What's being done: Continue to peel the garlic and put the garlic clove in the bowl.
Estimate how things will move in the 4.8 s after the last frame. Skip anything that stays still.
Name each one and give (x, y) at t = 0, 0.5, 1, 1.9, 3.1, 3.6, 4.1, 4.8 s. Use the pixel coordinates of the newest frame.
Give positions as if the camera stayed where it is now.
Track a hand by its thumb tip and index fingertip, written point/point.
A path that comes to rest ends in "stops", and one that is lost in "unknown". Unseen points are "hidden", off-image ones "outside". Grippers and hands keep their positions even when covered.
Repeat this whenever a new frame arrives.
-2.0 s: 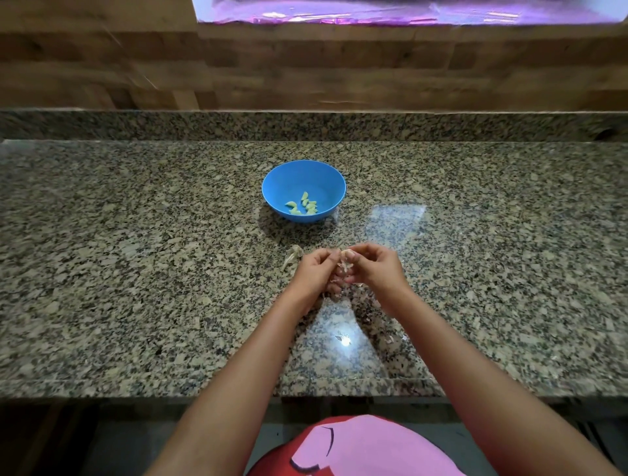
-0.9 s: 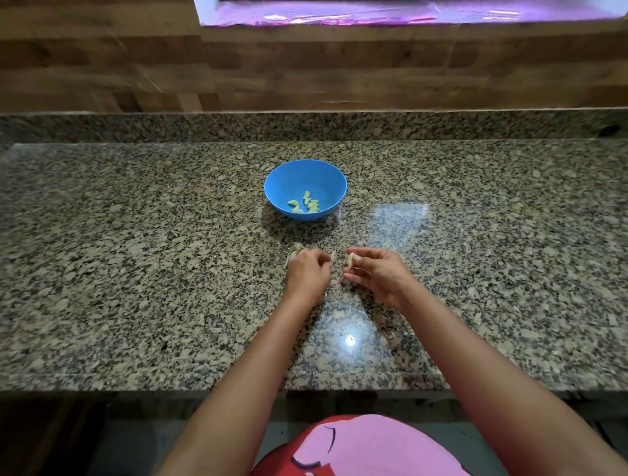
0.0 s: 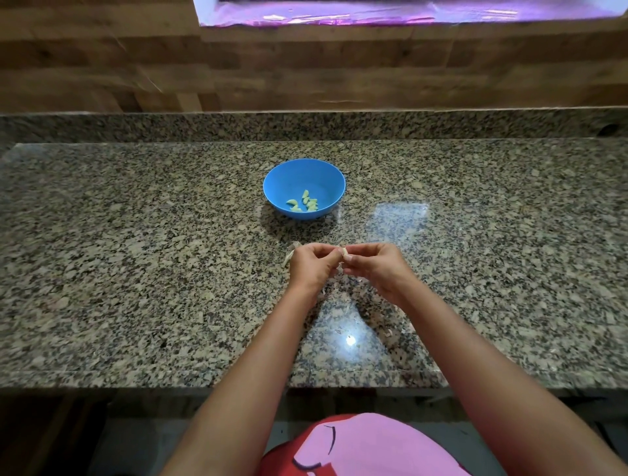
small peeled garlic clove: (344, 253) (350, 256) (346, 258) (350, 255) (348, 256) (344, 259) (330, 247) (292, 252)
bunch of garlic skins: hidden hidden hidden hidden hidden hidden (317, 274) (265, 275)
left hand: (341, 250)/(341, 253) (338, 255)/(342, 255) (344, 257)/(343, 258) (346, 255)/(348, 256) (346, 251)/(346, 256) (340, 256)/(341, 256) (297, 259)/(297, 254) (266, 276)/(266, 267)
right hand: (341, 259)/(341, 254) (349, 263)/(344, 257) (347, 263)/(346, 256) (355, 260)/(350, 253) (365, 258)/(355, 259) (346, 261)/(347, 258) (330, 252)/(328, 248) (276, 246)/(270, 251)

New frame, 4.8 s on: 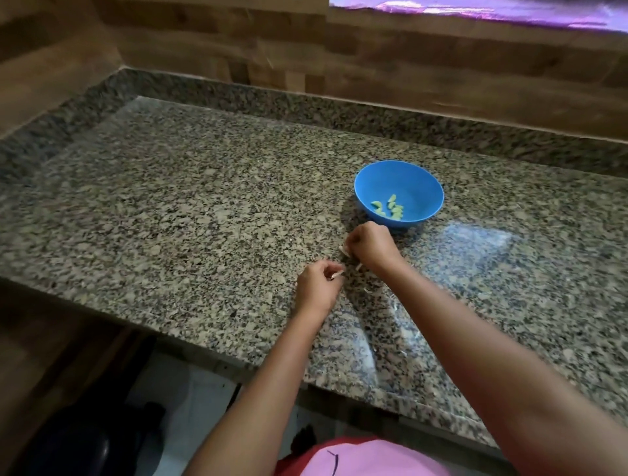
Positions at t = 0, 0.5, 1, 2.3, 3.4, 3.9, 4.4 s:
small peeled garlic clove: (372, 259) (345, 255) (345, 255) (345, 255) (345, 255) (345, 255) hidden
bunch of garlic skins: (339, 274) (398, 286) (400, 287) (389, 331) (366, 327) (226, 343) outside
left hand: (339, 275)/(340, 266) (392, 292)/(388, 271) (388, 281)/(385, 266) (386, 309)/(388, 299) (368, 330)/(370, 320) (233, 346)/(228, 332) outside
right hand: (353, 246)/(346, 250) (415, 266)/(413, 263) (391, 299)/(417, 257) (432, 328)/(432, 297) (409, 343)/(397, 333) (259, 327)/(256, 324) (8, 415)/outside

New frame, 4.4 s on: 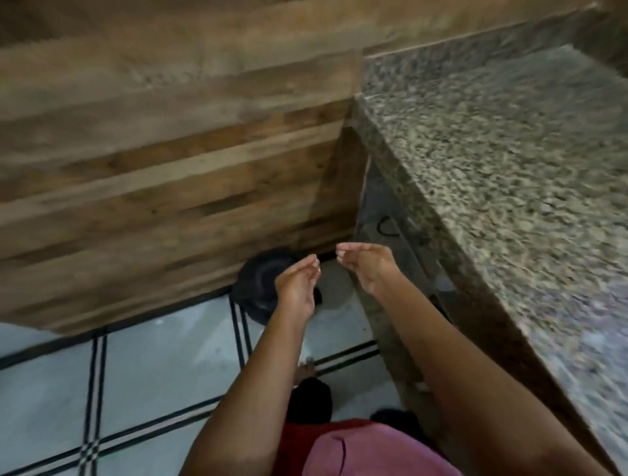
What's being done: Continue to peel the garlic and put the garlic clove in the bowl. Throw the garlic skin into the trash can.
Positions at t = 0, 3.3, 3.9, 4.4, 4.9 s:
left hand: (318, 266)/(317, 260) (254, 236)/(264, 238) (423, 160)/(429, 164) outside outside
right hand: (342, 256)/(339, 250) (271, 245)/(266, 250) (478, 180)/(475, 172) outside outside

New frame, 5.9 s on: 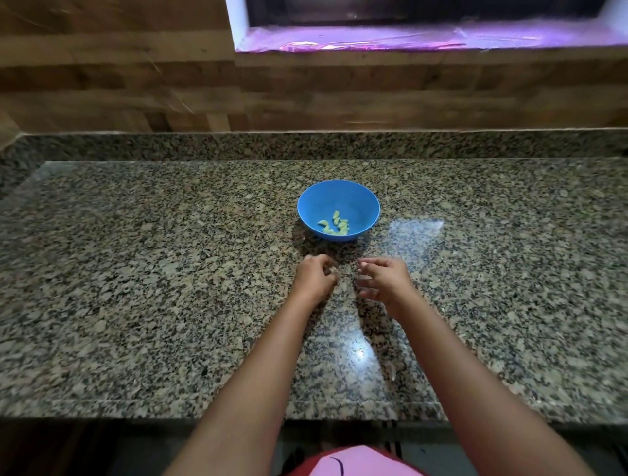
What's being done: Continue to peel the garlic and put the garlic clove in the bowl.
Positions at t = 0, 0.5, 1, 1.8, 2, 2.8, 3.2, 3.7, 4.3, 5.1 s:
garlic clove with papery tip: hidden (338, 279) (351, 282) (347, 273) (345, 272) (345, 274) (353, 269) (355, 270) (346, 270) (420, 268)
garlic bulb stem: (334, 272) (337, 269) (347, 275) (347, 265) (345, 264) (345, 281) (340, 282) hidden hidden (330, 285)
left hand: (338, 272)/(334, 263) (338, 270)/(338, 264) (347, 274)/(349, 265) (344, 264)/(346, 260) (343, 265)/(345, 261) (341, 269)/(345, 265) (337, 270)/(338, 266) (338, 266)/(335, 260) (341, 265)/(341, 264) (415, 265)/(419, 263)
right hand: (361, 265)/(356, 262) (349, 271)/(353, 272) (347, 282)/(348, 283) (345, 275)/(348, 276) (342, 273)/(344, 275) (340, 270)/(340, 276) (349, 272)/(347, 275) (353, 275)/(352, 275) (357, 279)/(351, 274) (418, 272)/(422, 273)

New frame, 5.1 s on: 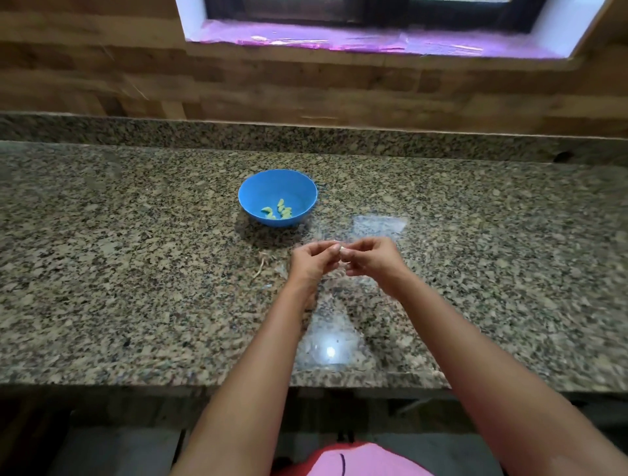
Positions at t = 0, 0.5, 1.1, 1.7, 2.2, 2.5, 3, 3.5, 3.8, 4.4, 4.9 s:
garlic clove with papery tip: (341, 250) (357, 284) (355, 289) (344, 272) (336, 266) (336, 263) (331, 265) (327, 270) (328, 271) (324, 285) (325, 278)
left hand: (339, 248)/(340, 246) (344, 289)/(334, 263) (343, 291)/(334, 264) (341, 266)/(341, 277) (334, 255)/(341, 260) (332, 253)/(337, 266) (324, 255)/(331, 266) (323, 258)/(330, 274) (326, 259)/(328, 275) (313, 277)/(318, 284) (322, 277)/(321, 275)
right hand: (339, 254)/(342, 255) (360, 282)/(359, 281) (358, 285)/(359, 285) (345, 280)/(339, 283) (338, 271)/(331, 277) (335, 267)/(332, 278) (333, 271)/(331, 281) (332, 278)/(326, 282) (328, 274)/(326, 276) (324, 287)/(322, 284) (324, 286)/(324, 277)

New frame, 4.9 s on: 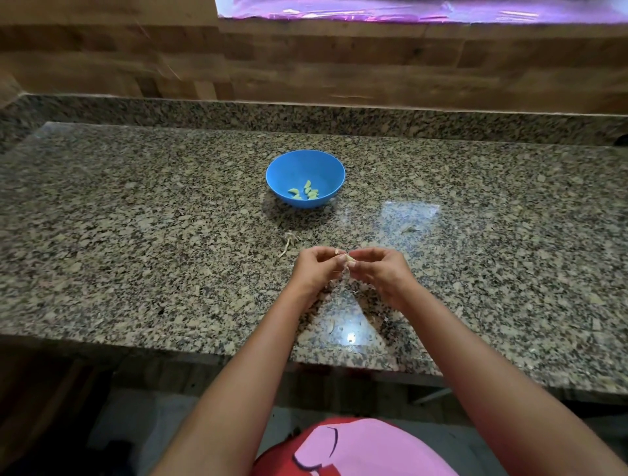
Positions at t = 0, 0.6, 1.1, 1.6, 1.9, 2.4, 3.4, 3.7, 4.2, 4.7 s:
right hand: (348, 267)/(349, 259) (350, 260)/(347, 261) (353, 258)/(348, 261) (352, 262)/(347, 265) (351, 258)/(344, 262) (351, 264)/(349, 270) (348, 256)/(352, 262) (346, 251)/(354, 261) (352, 253)/(350, 261) (358, 259)/(352, 256)

